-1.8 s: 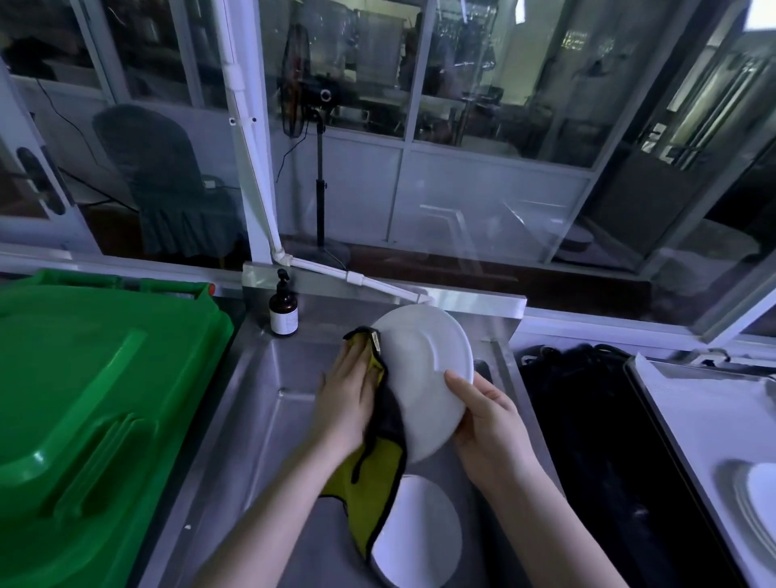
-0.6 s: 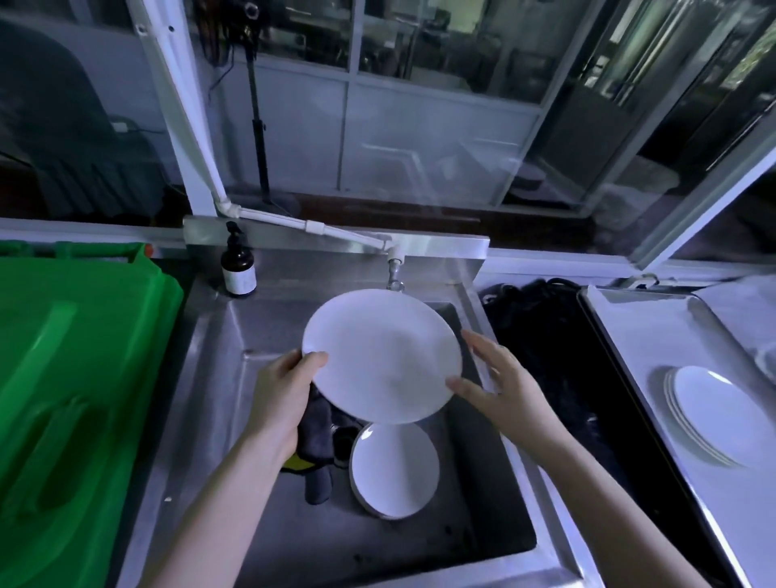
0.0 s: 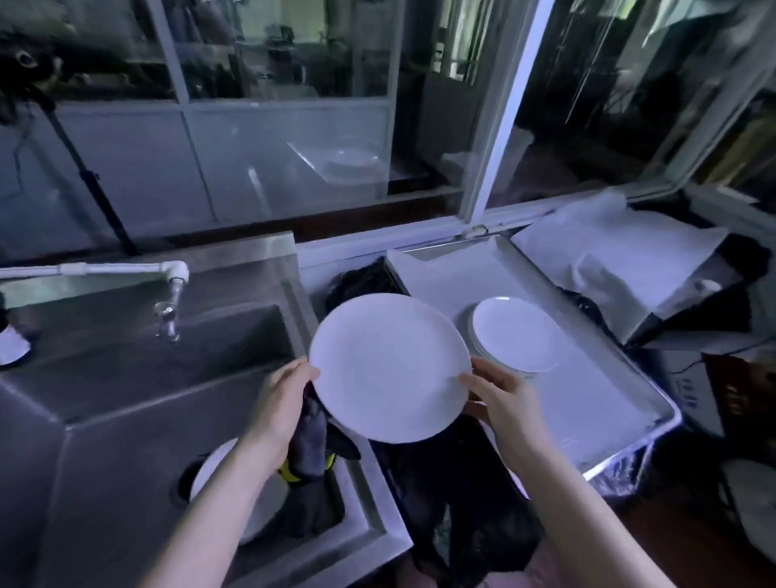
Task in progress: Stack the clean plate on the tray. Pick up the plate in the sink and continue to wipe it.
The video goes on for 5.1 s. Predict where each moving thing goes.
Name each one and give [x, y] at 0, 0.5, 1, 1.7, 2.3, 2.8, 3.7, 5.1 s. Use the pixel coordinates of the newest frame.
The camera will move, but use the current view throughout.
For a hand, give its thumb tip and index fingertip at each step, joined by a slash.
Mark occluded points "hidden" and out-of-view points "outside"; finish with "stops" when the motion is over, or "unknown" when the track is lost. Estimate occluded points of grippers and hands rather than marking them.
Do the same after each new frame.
yellow and dark gray cloth: [313, 446] [436, 407] [446, 380] [459, 383] [431, 367] [254, 399] [181, 522] [100, 485]
white round plate: [389, 367] [521, 360] [518, 332] [513, 341] [509, 331] stops
white round plate: [239, 489] [239, 489] [239, 489] [239, 489] [239, 489] [239, 489] [242, 483] [180, 429]
left hand: [316, 369]/[334, 370] [462, 361]/[476, 334] [474, 335]/[482, 310] [477, 339]/[477, 316] [429, 319]/[425, 299] [223, 355]/[203, 334] [187, 505]/[184, 505] [109, 478]/[82, 478]
right hand: [461, 381]/[451, 363] [592, 386]/[588, 362] [568, 345]/[564, 327] [564, 352]/[555, 345] [461, 355]/[457, 339] [285, 400]/[286, 403] [272, 471]/[283, 465] [220, 425]/[217, 420]

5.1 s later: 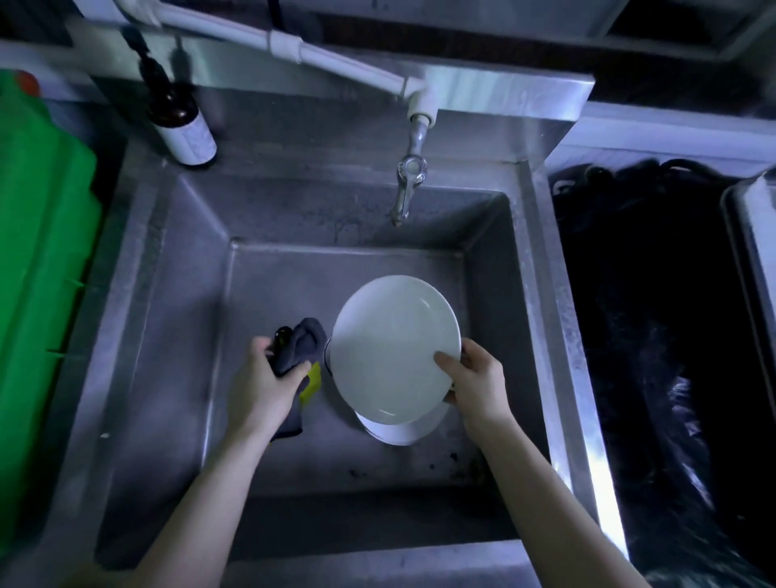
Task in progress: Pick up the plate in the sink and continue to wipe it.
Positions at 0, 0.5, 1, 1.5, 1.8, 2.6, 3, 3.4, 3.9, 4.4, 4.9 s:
yellow and dark gray cloth: [296, 367] [347, 357] [378, 325] [407, 332] [379, 328] [382, 325] [372, 310] [378, 399] [349, 367] [365, 353] [342, 372]
white round plate: [395, 349] [381, 313] [426, 302] [402, 283] [453, 250] [414, 278] [415, 351] [447, 422] [449, 348] [417, 303] [426, 362]
left hand: [304, 363]/[278, 351] [378, 377]/[390, 298] [438, 311]/[422, 220] [486, 287]/[493, 195] [403, 306]/[388, 204] [445, 359]/[462, 263] [424, 257]/[359, 91] [457, 386]/[455, 260] [377, 310]/[339, 253] [335, 287]/[325, 276] [386, 297]/[364, 215]
right hand: [437, 359]/[436, 353] [429, 338]/[426, 332] [478, 336]/[476, 324] [487, 319]/[484, 324] [528, 275]/[521, 277] [493, 302]/[489, 317] [512, 339]/[492, 331] [515, 336]/[547, 345] [547, 290]/[528, 299] [510, 246]/[504, 247] [444, 232]/[452, 264]

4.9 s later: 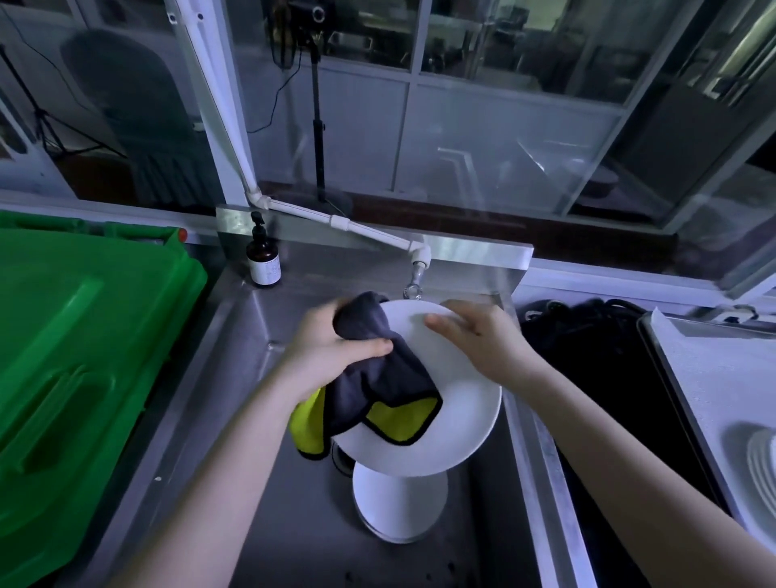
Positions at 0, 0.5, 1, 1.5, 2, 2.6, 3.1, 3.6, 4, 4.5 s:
yellow and dark gray cloth: [367, 386] [353, 402] [378, 379] [357, 393] [346, 409] [344, 387] [358, 388] [357, 395] [345, 398] [379, 398]
white round plate: [415, 388] [413, 391] [395, 332] [405, 396] [400, 418] [394, 368] [387, 350] [392, 366] [394, 386] [390, 356]
left hand: [393, 347]/[386, 301] [373, 368]/[356, 337] [355, 339]/[352, 343] [373, 357]/[364, 317] [375, 385]/[371, 333] [353, 344]/[337, 319] [343, 349]/[337, 347] [354, 349]/[344, 339] [356, 355]/[340, 336] [353, 368]/[351, 362]
right hand: [424, 315]/[428, 330] [434, 318]/[452, 343] [457, 311]/[444, 336] [412, 315]/[455, 342] [391, 335]/[442, 348] [404, 310]/[418, 318] [438, 311]/[440, 347] [429, 308]/[435, 338] [411, 324]/[430, 342] [452, 329]/[442, 363]

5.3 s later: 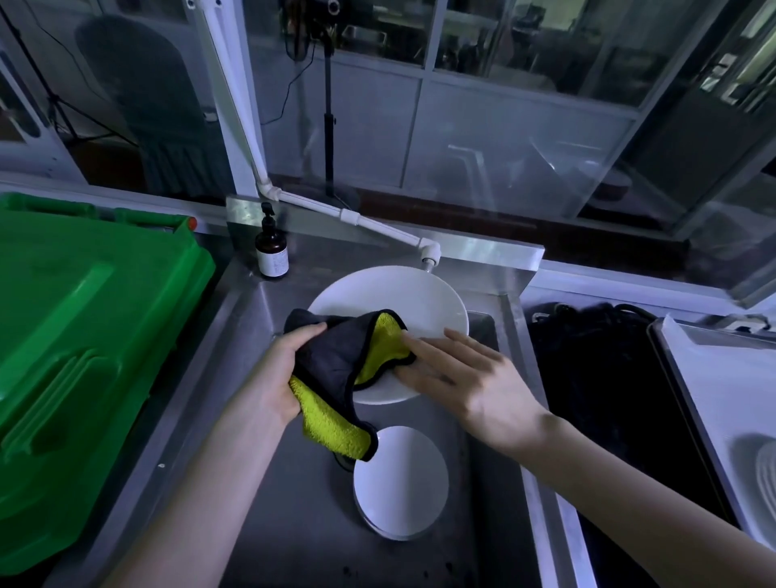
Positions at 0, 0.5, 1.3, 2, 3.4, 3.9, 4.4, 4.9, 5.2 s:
yellow and dark gray cloth: [343, 376] [282, 327] [362, 311] [359, 358] [375, 375] [359, 374] [374, 372] [369, 398] [402, 392]
white round plate: [388, 333] [407, 338] [404, 351] [403, 375] [430, 327] [386, 395] [402, 381] [415, 368] [407, 354]
left hand: [332, 327]/[346, 329] [264, 291]/[257, 287] [405, 340]/[387, 295] [386, 358]/[374, 316] [408, 424]/[402, 378] [391, 344]/[392, 303] [401, 374]/[399, 330] [390, 370]/[382, 331] [432, 403]/[428, 357]
right hand: [433, 370]/[407, 368] [436, 362]/[437, 363] [424, 351]/[415, 360] [444, 374]/[426, 366] [474, 328]/[460, 317] [415, 376]/[401, 373] [446, 366]/[431, 364] [457, 364]/[441, 358] [458, 355]/[438, 347]

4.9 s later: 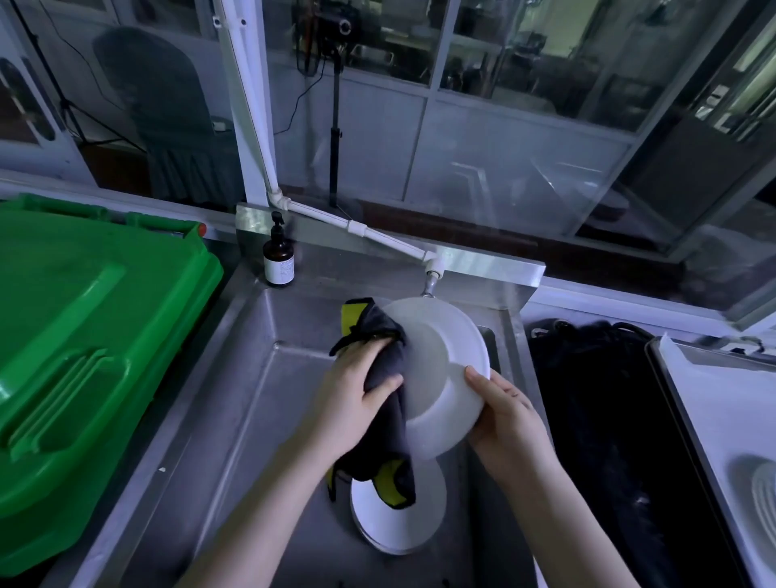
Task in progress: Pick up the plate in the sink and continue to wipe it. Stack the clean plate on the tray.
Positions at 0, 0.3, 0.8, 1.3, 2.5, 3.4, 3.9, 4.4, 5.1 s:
yellow and dark gray cloth: [376, 406] [409, 400] [392, 393] [384, 417] [677, 521] [756, 575] [760, 578] outside [519, 521]
white round plate: [422, 377] [415, 365] [444, 367] [465, 385] outside outside outside outside outside
left hand: [396, 379]/[389, 340] [439, 412]/[435, 367] [416, 422]/[415, 379] [391, 388]/[380, 368] [697, 440]/[711, 436] outside outside outside/[771, 479] [524, 447]/[522, 451]
right hand: [463, 374]/[447, 368] [464, 365]/[445, 357] [477, 368]/[465, 362] [498, 387]/[481, 380] outside outside outside outside [620, 470]/[605, 450]

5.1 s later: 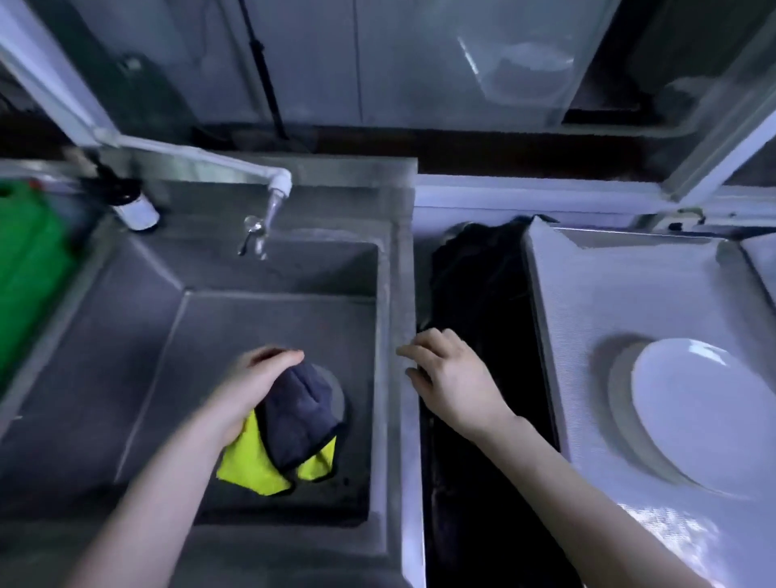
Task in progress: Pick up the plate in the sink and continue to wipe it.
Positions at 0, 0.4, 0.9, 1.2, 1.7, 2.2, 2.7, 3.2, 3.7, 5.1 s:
yellow and dark gray cloth: [285, 430] [203, 460] [236, 466] [229, 459] [216, 450] [141, 369] [146, 328] [125, 288] [160, 305] [143, 324]
white round plate: [324, 395] [324, 395] [295, 411] [295, 411] [288, 404] [259, 349] [212, 324] [210, 295] [196, 290] [207, 262]
left hand: [302, 360]/[307, 364] [234, 403]/[231, 407] [254, 422]/[255, 410] [249, 420]/[253, 407] [236, 414]/[244, 398] [138, 362]/[140, 345] [161, 388]/[179, 335] [134, 347]/[146, 299] [156, 289]/[183, 230] [139, 234]/[129, 171]
right hand: [417, 371]/[406, 353] [310, 402]/[307, 377] [318, 412]/[335, 399] [319, 414]/[338, 405] [315, 409]/[323, 396] [270, 356]/[278, 331] [226, 351]/[226, 316] [239, 331]/[231, 283] [230, 322]/[220, 279] [227, 294]/[210, 251]

